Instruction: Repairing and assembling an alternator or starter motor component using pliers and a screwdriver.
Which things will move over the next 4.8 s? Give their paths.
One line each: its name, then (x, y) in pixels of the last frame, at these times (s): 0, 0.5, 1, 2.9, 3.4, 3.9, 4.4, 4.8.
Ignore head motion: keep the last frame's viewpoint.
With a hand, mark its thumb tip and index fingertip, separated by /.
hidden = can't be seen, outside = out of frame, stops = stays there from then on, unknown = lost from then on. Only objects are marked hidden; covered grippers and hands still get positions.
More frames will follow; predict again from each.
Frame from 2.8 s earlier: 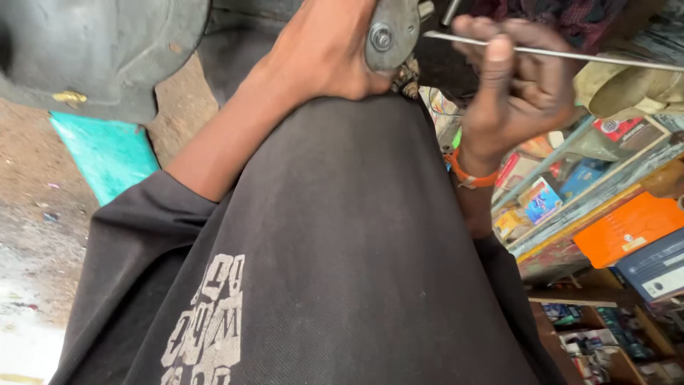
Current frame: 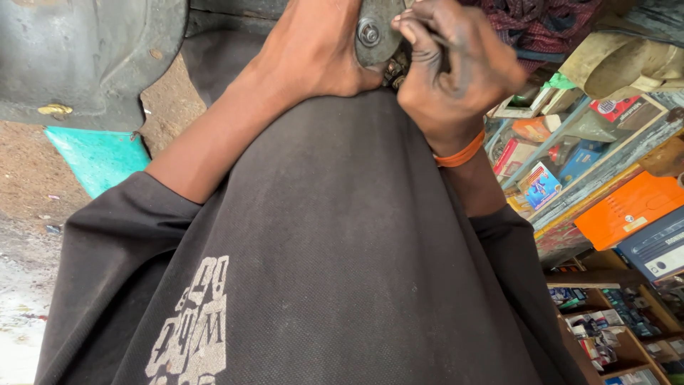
grey metal starter motor: (376, 36) (378, 32) (372, 41) (379, 43) (380, 45) (382, 47) (385, 42) (391, 42)
long thin metal through-bolt: (438, 40) (465, 64) (433, 58) hidden hidden hidden hidden hidden
left hand: (375, 65)/outside (373, 70)/outside (372, 72)/(368, 20) (386, 71)/outside unknown
right hand: (413, 5)/(423, 0) (427, 33)/(440, 25) (399, 30)/(405, 24) (559, 23)/(567, 20) (496, 66)/(497, 66) (491, 19)/(488, 24) (404, 43)/(416, 41) (406, 39)/(414, 32)

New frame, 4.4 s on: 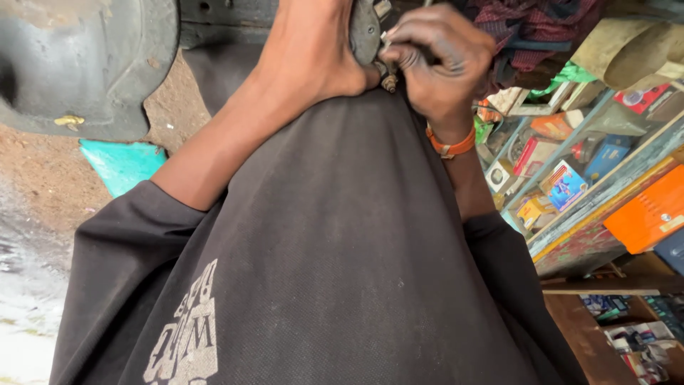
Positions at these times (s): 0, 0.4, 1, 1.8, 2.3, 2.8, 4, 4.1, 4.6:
grey metal starter motor: (367, 36) (373, 36) (372, 37) (371, 38) (376, 41) (373, 41) (368, 47) stops
left hand: (369, 67)/(360, 5) (372, 60)/(365, 10) (372, 48)/(365, 18) (368, 59)/(362, 18) (369, 58)/(367, 17) (361, 51)/(373, 11) (373, 77)/(371, 7) (373, 77)/(364, 17) (371, 77)/(373, 9)
right hand: (382, 36)/(394, 32) (386, 32)/(391, 23) (390, 19)/(388, 34) (387, 43)/(379, 28) (398, 36)/(388, 30) (402, 36)/(394, 40) (383, 30)/(404, 49) (381, 26)/(405, 45) (385, 33)/(405, 45)

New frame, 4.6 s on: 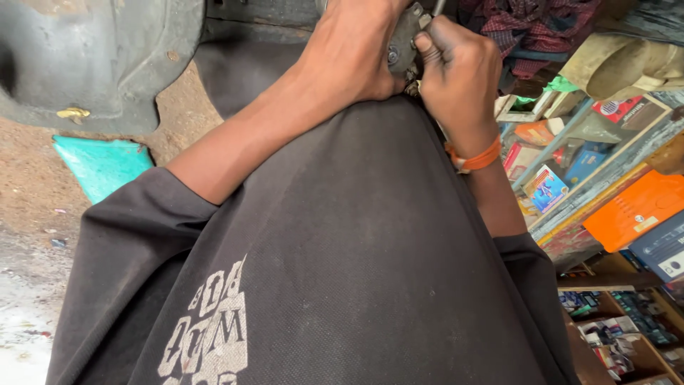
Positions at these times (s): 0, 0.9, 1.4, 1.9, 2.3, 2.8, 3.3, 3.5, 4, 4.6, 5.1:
grey metal starter motor: (402, 49) (404, 62) (413, 67) (421, 75) (420, 80) (419, 73) (407, 62) (408, 56) (408, 53) (406, 39) (387, 44)
left hand: (399, 74)/(413, 5) (405, 94)/outside (405, 96)/(424, 18) (411, 105)/(437, 19) (408, 110)/(436, 24) (414, 98)/(429, 29) (410, 96)/(406, 23) (412, 88)/(416, 6) (411, 86)/outside (407, 58)/outside (390, 76)/outside
right hand: (419, 31)/(436, 45) (432, 62)/(426, 54) (434, 91)/(425, 67) (434, 88)/(443, 91) (437, 89)/(444, 89) (430, 69)/(442, 79) (435, 64)/(441, 59) (441, 68)/(448, 44) (434, 78)/(432, 53) (430, 32)/(426, 49) (409, 60)/(420, 36)

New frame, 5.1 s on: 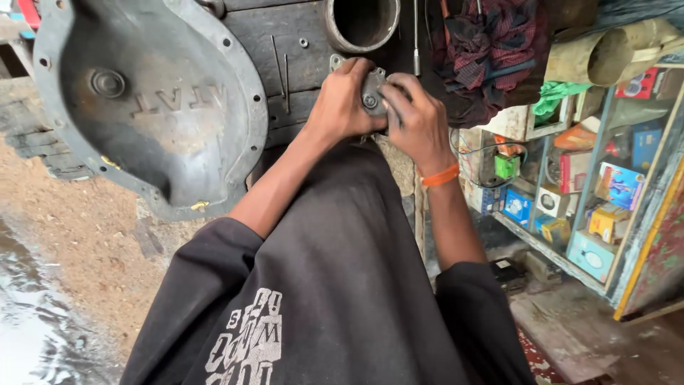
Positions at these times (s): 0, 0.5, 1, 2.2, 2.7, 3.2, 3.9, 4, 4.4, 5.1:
long thin metal through-bolt: hidden hidden hidden (491, 78) (460, 88) (447, 83) (421, 128) (422, 130) stops
left hand: (383, 115)/(371, 65) (372, 122)/(369, 67) (372, 129)/(366, 72) (383, 128)/(373, 69) (384, 126)/(371, 72) (384, 125)/(370, 71) (354, 105)/(347, 93) (356, 108)/(352, 96) (353, 105)/(347, 106) (346, 124)/(342, 113)
right hand: (389, 100)/(389, 82) (412, 58)/(413, 53) (386, 44)/(387, 28) (452, 84)/(451, 79) (421, 93)/(420, 86) (410, 92)/(411, 84) (406, 111)/(400, 98) (407, 113)/(400, 100) (404, 114)/(399, 103) (405, 122)/(399, 109)

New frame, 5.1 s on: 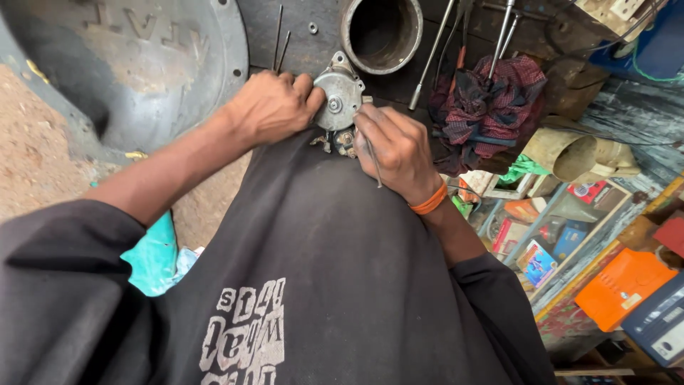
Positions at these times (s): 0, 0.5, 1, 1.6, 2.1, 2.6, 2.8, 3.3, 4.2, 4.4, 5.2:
grey metal starter motor: (337, 103) (340, 94) (338, 102) (336, 112) (331, 114) (334, 131) (335, 126) (333, 100) stops
long thin metal through-bolt: (370, 150) (370, 150) (393, 123) (362, 119) (348, 118) (346, 138) (346, 146) (344, 169) (333, 153) (337, 156) (319, 134)
left hand: (304, 107)/(305, 94) (324, 88)/(306, 97) (354, 132)/(332, 60) (345, 136)/(333, 72) (352, 144)/(334, 74) (336, 141)/(334, 137) (346, 147)/(351, 132) (358, 152)/(352, 147) (340, 132)/(345, 135) (347, 136)/(348, 135) (341, 116)/(339, 113)
right hand: (360, 132)/(358, 115) (361, 129)/(359, 112) (369, 114)/(370, 107) (364, 117)/(354, 112) (364, 122)/(353, 116) (370, 125)/(358, 120) (373, 123)/(366, 118) (366, 97)/(355, 83) (365, 101)/(366, 95) stops

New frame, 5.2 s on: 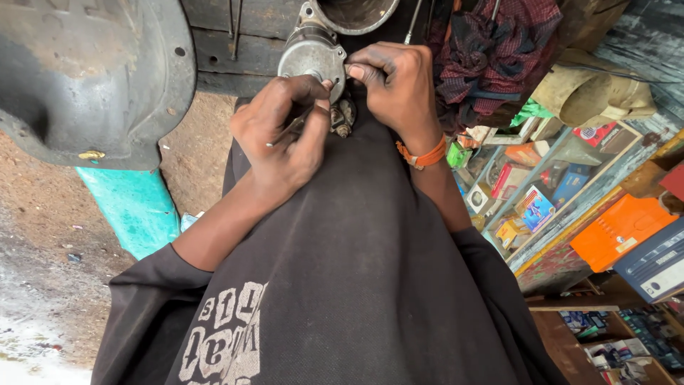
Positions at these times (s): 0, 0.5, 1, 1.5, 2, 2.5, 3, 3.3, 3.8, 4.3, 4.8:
grey metal starter motor: (314, 70) (315, 67) (333, 64) (339, 66) (341, 72) (341, 63) (322, 56) (330, 50) (326, 49) (322, 50) (326, 60)
long thin metal through-bolt: (297, 120) (298, 121) (311, 104) (310, 111) (312, 96) (312, 86) (339, 119) (321, 138) (335, 121) (346, 109) hidden
small silver screw: hidden hidden hidden hidden hidden (375, 60) (370, 74) (371, 73) stops
left hand: (321, 95)/(317, 91) (321, 99)/(321, 88) (350, 76)/(338, 26) (346, 76)/(331, 26) (349, 79)/(340, 32) (351, 66)/(338, 34) (361, 85)/(356, 81) (350, 93)/(339, 92) (358, 89)/(349, 81) (359, 87)/(354, 79) outside
right hand: (350, 65)/(352, 59) (349, 66)/(351, 58) (355, 59)/(357, 54) (387, 38)/(393, 27) (355, 31)/(365, 20) (383, 57)/(381, 51) (371, 64)/(377, 62) (370, 68)/(376, 63) (364, 64)/(373, 61) (366, 61)/(374, 56) (370, 59)/(374, 60)

